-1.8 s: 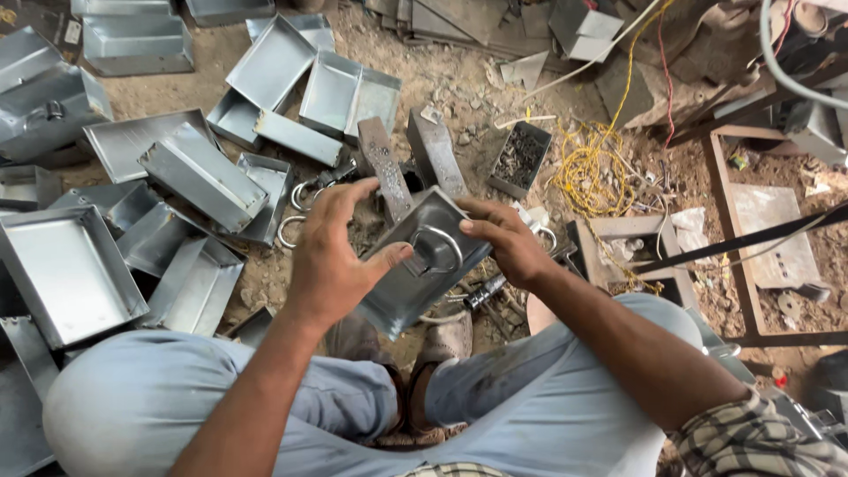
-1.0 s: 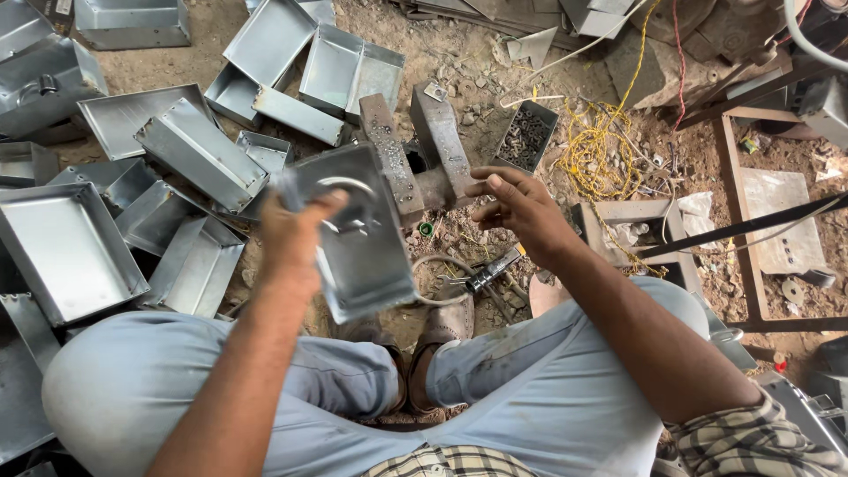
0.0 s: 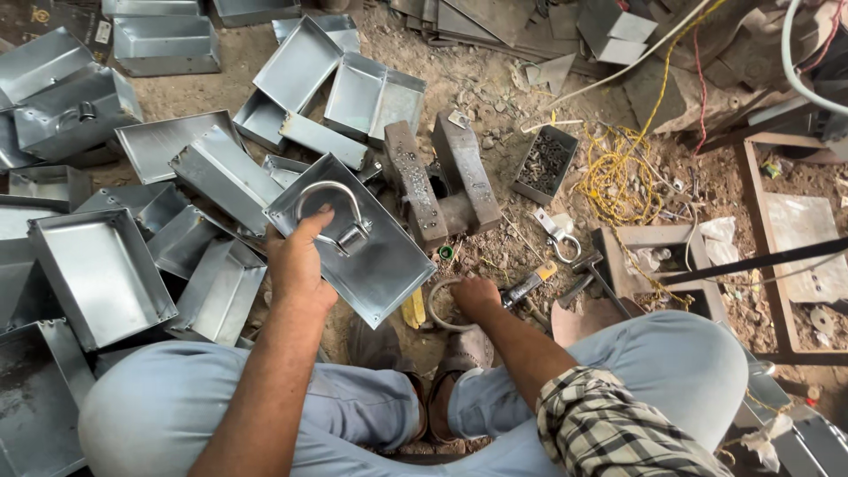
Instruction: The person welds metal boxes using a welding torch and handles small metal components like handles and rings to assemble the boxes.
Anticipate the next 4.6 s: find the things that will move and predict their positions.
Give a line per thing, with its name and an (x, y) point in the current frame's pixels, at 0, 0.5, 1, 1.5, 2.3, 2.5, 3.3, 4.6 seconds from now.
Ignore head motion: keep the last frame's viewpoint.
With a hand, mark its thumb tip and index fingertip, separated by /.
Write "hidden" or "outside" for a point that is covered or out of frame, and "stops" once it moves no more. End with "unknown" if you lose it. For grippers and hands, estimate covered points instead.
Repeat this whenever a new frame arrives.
metal box with ring handle: (350, 240) (356, 244) (359, 248) (374, 242) (384, 253) (380, 254) (356, 244) (359, 231)
steel open-ended wrench: hidden hidden hidden hidden (502, 186) (477, 204) (409, 253) (413, 246)
left hand: (328, 213)/(305, 195) (335, 216)/(304, 198) (342, 220)/(313, 201) (362, 215)/(301, 191) (345, 195)/(334, 194) (337, 197)/(332, 196) (328, 227)/(287, 199) (331, 212)/(274, 193)
right hand: (464, 300)/(461, 297) (463, 300)/(462, 298) (463, 297)/(460, 294) (481, 278)/(483, 282) (556, 176)/(549, 177) (518, 205)/(518, 194) (460, 265)/(447, 261) (458, 265)/(442, 258)

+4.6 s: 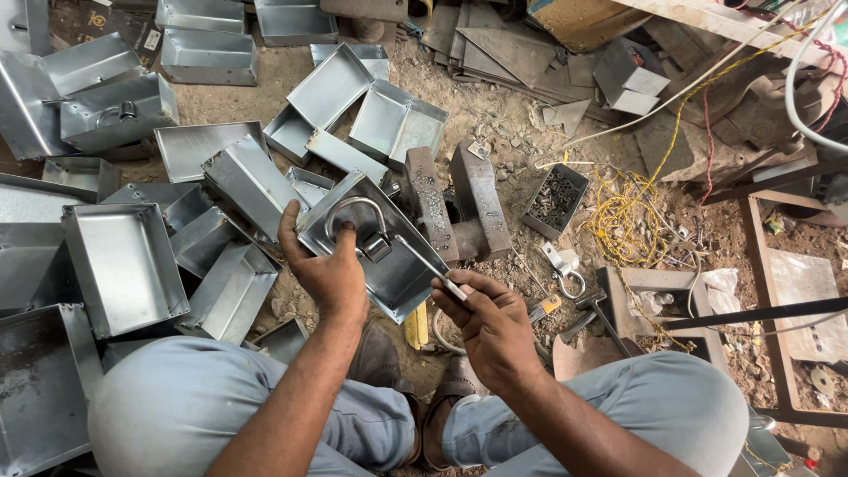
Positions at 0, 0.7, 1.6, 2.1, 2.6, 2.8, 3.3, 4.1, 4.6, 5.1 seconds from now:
metal box with ring handle: (375, 246) (381, 253) (411, 284) (391, 265) (401, 273) (381, 259) (378, 254) (389, 261) (397, 265) (395, 265)
steel open-ended wrench: (427, 265) (428, 263) (449, 263) (431, 271) (433, 273) (418, 267) (436, 270) (438, 269) (444, 277) (440, 276)
left hand: (350, 226)/(298, 202) (374, 226)/(312, 202) (386, 234)/(363, 228) (362, 220)/(340, 215) (374, 227)/(349, 221) (345, 216)/(325, 215) (348, 209)/(321, 203) (367, 218)/(336, 208) (392, 231)/(352, 211) (390, 234)/(350, 214)
right hand: (469, 288)/(454, 279) (468, 283)/(454, 271) (470, 256)/(458, 240) (466, 297)/(448, 293) (454, 280)/(444, 282) (440, 295)/(430, 280) (458, 298)/(448, 284) (450, 291)/(449, 280) (458, 284)/(455, 272) (452, 288)/(446, 280)

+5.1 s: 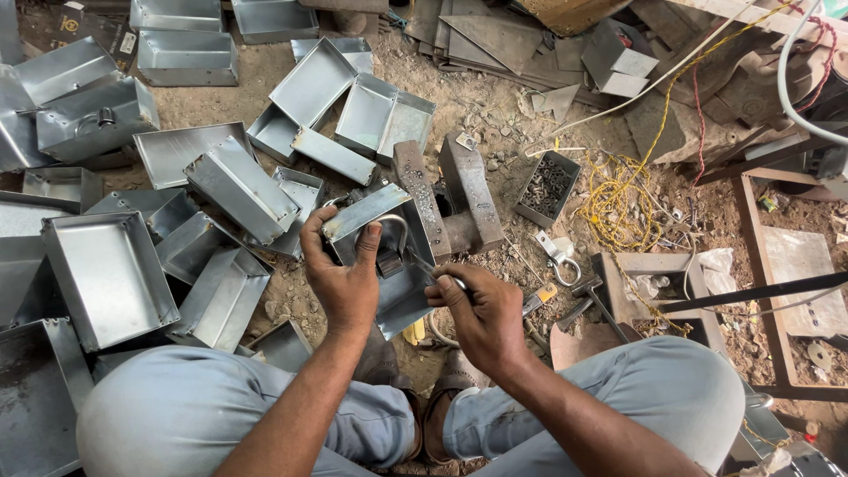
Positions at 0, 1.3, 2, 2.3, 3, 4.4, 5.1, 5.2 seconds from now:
metal box with ring handle: (384, 261) (363, 255) (371, 254) (370, 254) (372, 257) (385, 264) (379, 267) (379, 267)
steel open-ended wrench: (431, 270) (404, 267) (412, 273) (411, 271) (427, 263) (436, 265) (426, 276) (427, 275)
left hand: (378, 230)/(336, 211) (322, 211)/(302, 209) (348, 231)/(312, 210) (349, 220)/(310, 209) (344, 226)/(313, 208) (366, 225)/(335, 213) (357, 226)/(329, 217) (356, 225)/(327, 216)
right hand: (443, 282)/(437, 273) (423, 307)/(419, 283) (423, 308)/(422, 296) (425, 303)/(421, 295) (447, 287)/(444, 280) (450, 263)/(450, 255) (431, 285)/(439, 282) (431, 284)/(438, 278)

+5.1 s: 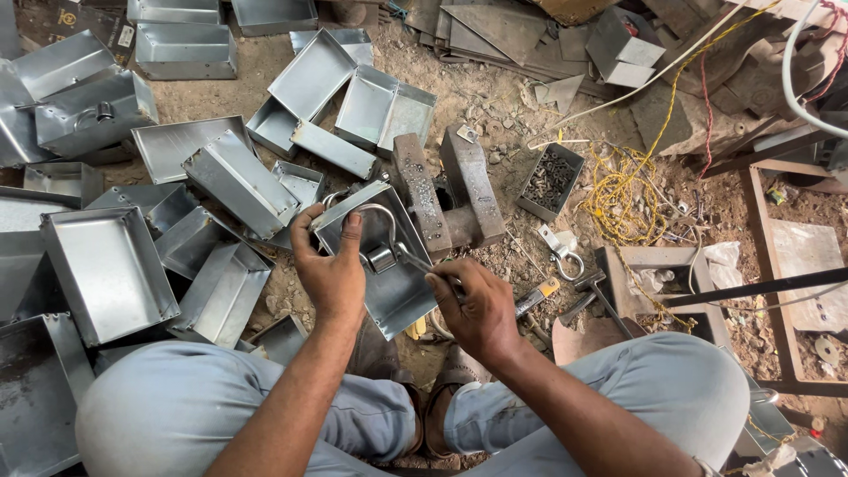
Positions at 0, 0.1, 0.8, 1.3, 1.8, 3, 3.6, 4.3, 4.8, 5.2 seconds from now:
metal box with ring handle: (378, 260) (378, 259) (363, 241) (378, 250) (389, 254) (360, 255) (367, 256) (358, 248) (384, 263) (395, 266)
steel open-ended wrench: (425, 268) (426, 267) (412, 285) (437, 259) (448, 270) (398, 269) (417, 270) (446, 276) (464, 280) (471, 285)
left hand: (356, 218)/(328, 209) (355, 217)/(325, 208) (304, 213)/(292, 197) (358, 220)/(324, 201) (372, 226)/(341, 207) (315, 212)/(300, 212) (347, 227)/(314, 209) (330, 227)/(296, 206) (362, 241)/(338, 204) (363, 242)/(324, 196)
right hand: (430, 277)/(439, 274) (430, 276)/(437, 271) (431, 289)/(432, 286) (447, 273)/(450, 260) (442, 271)/(442, 261) (409, 307)/(407, 290) (428, 295)/(428, 288) (419, 318)/(417, 312) (448, 290)/(449, 252) (434, 296)/(436, 268)

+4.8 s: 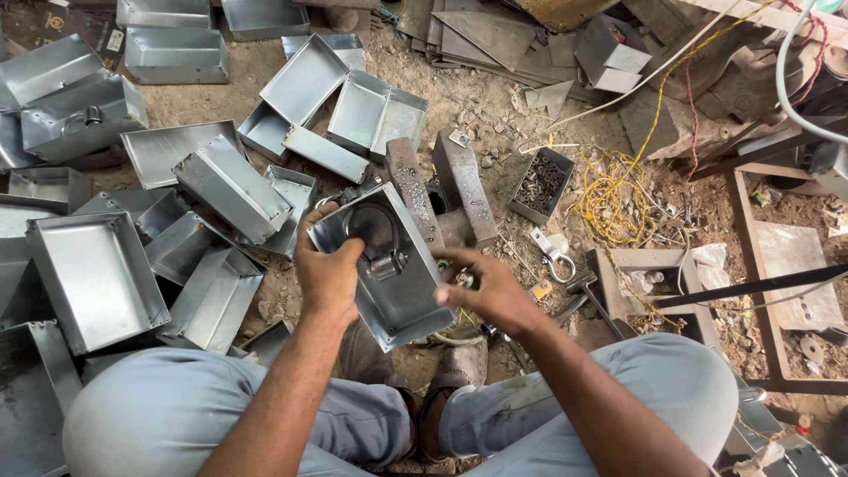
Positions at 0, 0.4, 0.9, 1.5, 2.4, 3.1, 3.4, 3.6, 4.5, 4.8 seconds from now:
metal box with ring handle: (382, 265) (393, 267) (424, 240) (427, 244) (394, 272) (400, 266) (394, 274) (395, 276) (410, 246) (379, 258)
steel open-ended wrench: (461, 281) (468, 286) (483, 303) (482, 332) (465, 292) hidden hidden hidden (473, 331) (449, 337)
left hand: (359, 243)/(336, 207) (361, 245)/(322, 199) (432, 273)/(409, 242) (453, 324)/(436, 296) (392, 244)/(378, 233) (396, 240)/(379, 237) (362, 234)/(357, 214) (354, 241)/(361, 217) (444, 289)/(418, 292) (357, 234)/(362, 276)
right hand: (446, 291)/(446, 254) (431, 297)/(433, 270) (458, 268)/(455, 261) (466, 260)/(455, 270) (432, 289)/(432, 268) (442, 284)/(434, 266) (436, 295)/(424, 270) (436, 294)/(427, 273) (468, 259)/(451, 268) (423, 303)/(419, 297)

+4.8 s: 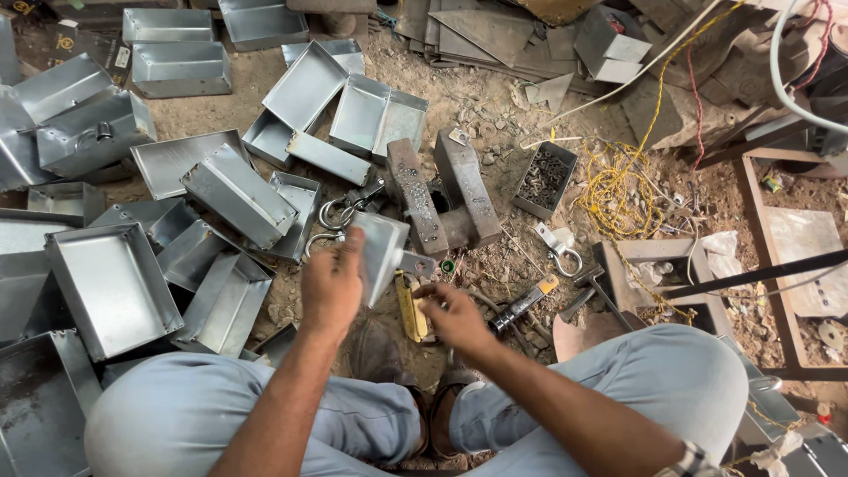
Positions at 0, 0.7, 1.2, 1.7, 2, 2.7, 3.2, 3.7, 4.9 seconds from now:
metal box with ring handle: (376, 258) (367, 230) (389, 218) (407, 202) (418, 202) (413, 194) (424, 191) (426, 196) (427, 200)
steel open-ended wrench: (452, 335) (409, 348) stops
T-shaped metal hammer tool: (607, 302) (607, 302) (607, 302) (607, 302) (607, 302) (607, 302) (623, 270) (471, 183) (464, 184)
left hand: (353, 236)/(360, 277) (299, 227)/(321, 221) (318, 218)/(347, 202) (347, 205)/(369, 196) (372, 196)/(385, 203) (379, 191)/(388, 194) (390, 188)/(395, 197) (394, 191)/(396, 200) (395, 196)/(396, 205)
right hand: (424, 302)/(419, 296) (425, 333)/(428, 326) (570, 209)/(570, 195) (615, 352)/(621, 347) (576, 341)/(585, 331) (620, 335)/(635, 314) (652, 299)/(653, 291) (509, 222)/(503, 195) (497, 227)/(485, 196)

